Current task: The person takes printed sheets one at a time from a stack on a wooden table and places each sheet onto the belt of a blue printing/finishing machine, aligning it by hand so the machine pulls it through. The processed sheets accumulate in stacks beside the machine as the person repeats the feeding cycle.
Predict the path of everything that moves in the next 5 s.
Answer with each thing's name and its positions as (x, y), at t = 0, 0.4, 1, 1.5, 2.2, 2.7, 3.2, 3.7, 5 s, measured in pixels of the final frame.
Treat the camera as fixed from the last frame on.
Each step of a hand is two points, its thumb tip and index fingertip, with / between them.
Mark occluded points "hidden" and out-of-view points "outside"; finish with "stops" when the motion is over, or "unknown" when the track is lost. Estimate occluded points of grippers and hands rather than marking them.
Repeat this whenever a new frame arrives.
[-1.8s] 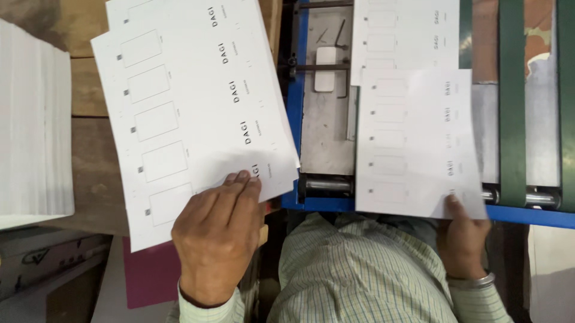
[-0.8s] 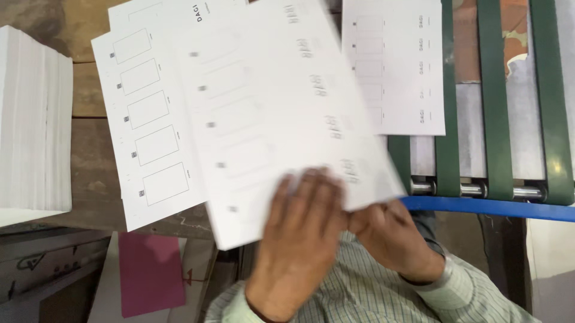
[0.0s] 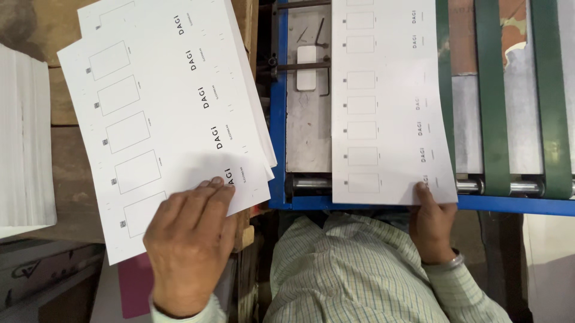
white DAGI printed sheet: (389, 132) (370, 53) (370, 53) (370, 53) hidden hidden hidden hidden hidden
white DAGI printed sheet: (164, 117) (157, 107) (358, 87) (394, 137) (366, 86) (366, 86) hidden hidden hidden
white DAGI printed sheet: hidden hidden (160, 94) (157, 112) (215, 124) (395, 89) (391, 130) (417, 70) outside
left hand: (232, 206)/(224, 191) (209, 196)/(207, 174) (265, 191)/(238, 164) (231, 191)/(213, 170) (280, 201)/(281, 163) (256, 164)/(232, 134) (247, 191)/(235, 178) (253, 215)/(240, 182) (255, 208)/(247, 188)
right hand: (420, 182)/(423, 170) (405, 179)/(390, 173) (412, 148)/(412, 129) (435, 187)/(438, 175) (382, 194)/(358, 175) (447, 139)/(451, 119) (430, 182)/(430, 173) (448, 132)/(456, 119) (426, 143)/(431, 131)

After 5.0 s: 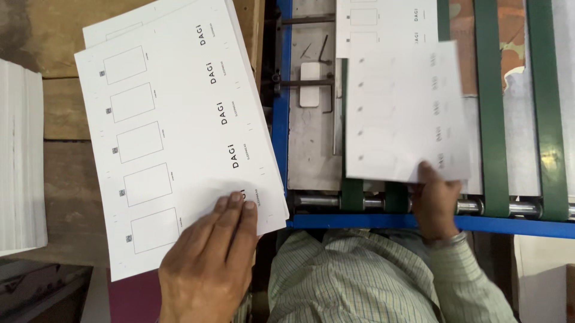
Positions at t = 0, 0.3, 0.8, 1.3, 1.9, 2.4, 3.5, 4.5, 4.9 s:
white DAGI printed sheet: (180, 130) (396, 97) (387, 22) (387, 22) (387, 22) hidden hidden hidden hidden
white DAGI printed sheet: (180, 130) (180, 130) (259, 136) (408, 120) (389, 94) (401, 55) hidden hidden hidden
white DAGI printed sheet: hidden hidden (136, 152) (136, 152) (183, 139) (282, 139) (392, 36) stops
white DAGI printed sheet: hidden hidden hidden hidden hidden (152, 149) (172, 133) (397, 141) (392, 107)
white DAGI printed sheet: hidden hidden hidden hidden hidden hidden (265, 195) (265, 195) (186, 144)
left hand: (257, 228)/(249, 208) (257, 242)/(247, 216) (329, 248)/(334, 221) (250, 233)/(236, 207) (252, 250)/(246, 217) (362, 255)/(344, 215) (193, 239)/(199, 213) (253, 231)/(249, 219) (255, 261)/(248, 219)
right hand: (424, 161)/(428, 148) (415, 146)/(407, 139) (365, 215)/(344, 184) (459, 172)/(463, 154) (428, 153)/(458, 131) (368, 217)/(352, 185) (417, 162)/(403, 159) (426, 197)/(429, 183) (407, 181)/(390, 180)

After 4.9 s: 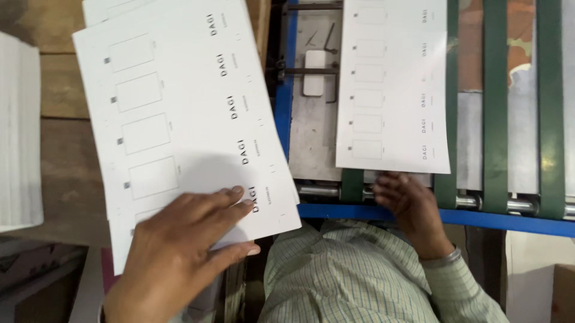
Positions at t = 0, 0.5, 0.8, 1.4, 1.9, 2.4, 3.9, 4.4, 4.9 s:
white DAGI printed sheet: (187, 126) (289, 124) (401, 93) (395, 115) (405, 72) (405, 72) hidden hidden hidden
white DAGI printed sheet: hidden (188, 124) (188, 124) (188, 124) (241, 131) (419, 99) outside hidden hidden
white DAGI printed sheet: hidden hidden hidden hidden (119, 132) (119, 132) (406, 100) (395, 130) outside
white DAGI printed sheet: hidden hidden hidden hidden hidden hidden (186, 121) (186, 121) (252, 136)
left hand: (252, 246)/(247, 204) (368, 246)/(363, 219) (260, 228)/(256, 201) (251, 232)/(251, 204) (290, 227)/(288, 187) (256, 211)/(241, 181) (253, 212)/(247, 181) (245, 219)/(250, 195) (302, 224)/(303, 187)
right hand: (405, 175)/(388, 173) (376, 210)/(352, 182) (435, 158)/(441, 144) (427, 167)/(425, 155) (381, 212)/(356, 186) (446, 158)/(445, 144) (443, 160)/(448, 146) (426, 183)/(426, 171) (379, 223)/(351, 192)

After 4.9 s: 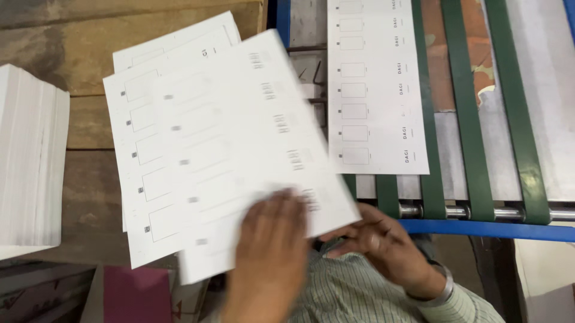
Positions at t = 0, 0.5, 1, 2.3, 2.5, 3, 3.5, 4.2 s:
white DAGI printed sheet: (247, 153) (405, 130) (381, 156) (368, 42) (368, 42) (368, 42) hidden hidden
white DAGI printed sheet: (144, 157) (144, 157) (144, 157) (398, 155) (390, 158) (379, 124) (375, 84) (375, 84)
white DAGI printed sheet: hidden hidden hidden (195, 148) (195, 148) (195, 148) (280, 144) (382, 153)
left hand: (297, 235)/(296, 200) (242, 223)/(245, 188) (240, 225)/(247, 204) (248, 218)/(250, 205) (247, 228)/(247, 219) (259, 251)/(249, 228) (362, 248)/(351, 218) (253, 236)/(248, 220)
right hand: (368, 232)/(342, 206) (438, 177)/(434, 170) (412, 204)/(412, 195) (437, 196)/(438, 187) (425, 207)/(424, 201) (412, 182)/(400, 179) (369, 209)/(352, 186) (419, 204)/(419, 195)

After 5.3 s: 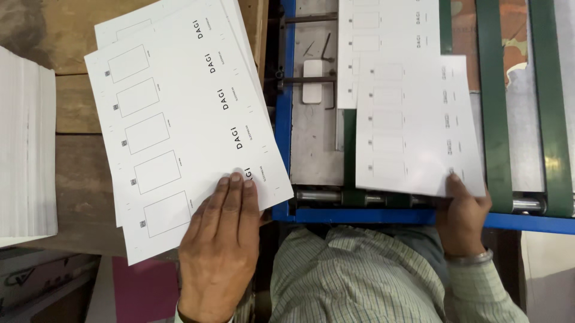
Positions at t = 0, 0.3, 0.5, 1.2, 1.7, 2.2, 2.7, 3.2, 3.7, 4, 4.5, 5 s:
white DAGI printed sheet: (416, 124) (394, 148) (394, 133) (402, 27) (402, 27) (402, 27) hidden hidden hidden hidden hidden hidden
white DAGI printed sheet: (186, 124) (186, 124) (186, 124) (311, 134) (410, 151) (398, 122) (401, 26) (401, 26) (401, 26) hidden hidden hidden
white DAGI printed sheet: hidden hidden hidden (184, 132) (184, 132) (184, 132) (294, 135) (417, 144) (400, 125) (394, 98) stops
white DAGI printed sheet: hidden hidden hidden hidden hidden hidden (194, 136) (194, 136) (194, 136) (187, 129) (374, 99) (400, 149)
left hand: (258, 211)/(247, 188) (251, 216)/(250, 206) (253, 225)/(250, 204) (337, 246)/(306, 206) (258, 212)/(260, 199) (256, 230)/(251, 203) (373, 267)/(356, 223) (259, 212)/(262, 199) (274, 240)/(260, 204) (228, 208)/(231, 194) (293, 242)/(278, 208) (268, 227)/(260, 207)
right hand: (451, 176)/(451, 166) (431, 205)/(432, 195) (430, 187)/(424, 180) (398, 184)/(388, 169) (448, 209)/(446, 200) (437, 181)/(421, 183) (383, 199)/(367, 177) (454, 198)/(454, 187) (434, 188)/(417, 188) (399, 200)/(379, 192) (416, 172)/(425, 152) (438, 204)/(437, 195)

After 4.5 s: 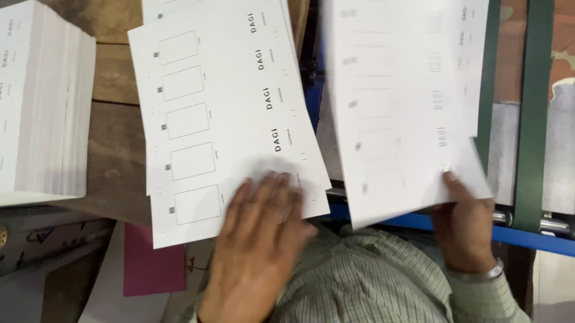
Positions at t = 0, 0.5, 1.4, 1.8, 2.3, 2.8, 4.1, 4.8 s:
white DAGI printed sheet: (404, 103) (422, 156) outside outside outside outside hidden hidden
white DAGI printed sheet: (225, 112) (225, 112) (350, 114) (438, 154) (421, 133) (439, 94) (439, 94) hidden
white DAGI printed sheet: hidden hidden (223, 115) (223, 115) (223, 115) (327, 129) (421, 117) (421, 117)
white DAGI printed sheet: hidden hidden hidden hidden hidden (188, 119) (228, 111) (364, 116)
left hand: (307, 233)/(297, 198) (285, 216)/(279, 195) (351, 241)/(336, 209) (280, 200)/(283, 187) (274, 211)/(279, 188) (386, 253)/(374, 211) (279, 227)/(278, 183) (343, 243)/(325, 210)
right hand: (435, 182)/(447, 163) (452, 216)/(452, 207) (421, 184)/(413, 167) (470, 211)/(472, 200) (455, 194)/(441, 188) (390, 210)/(370, 190) (436, 214)/(418, 207) (434, 172)/(427, 158)

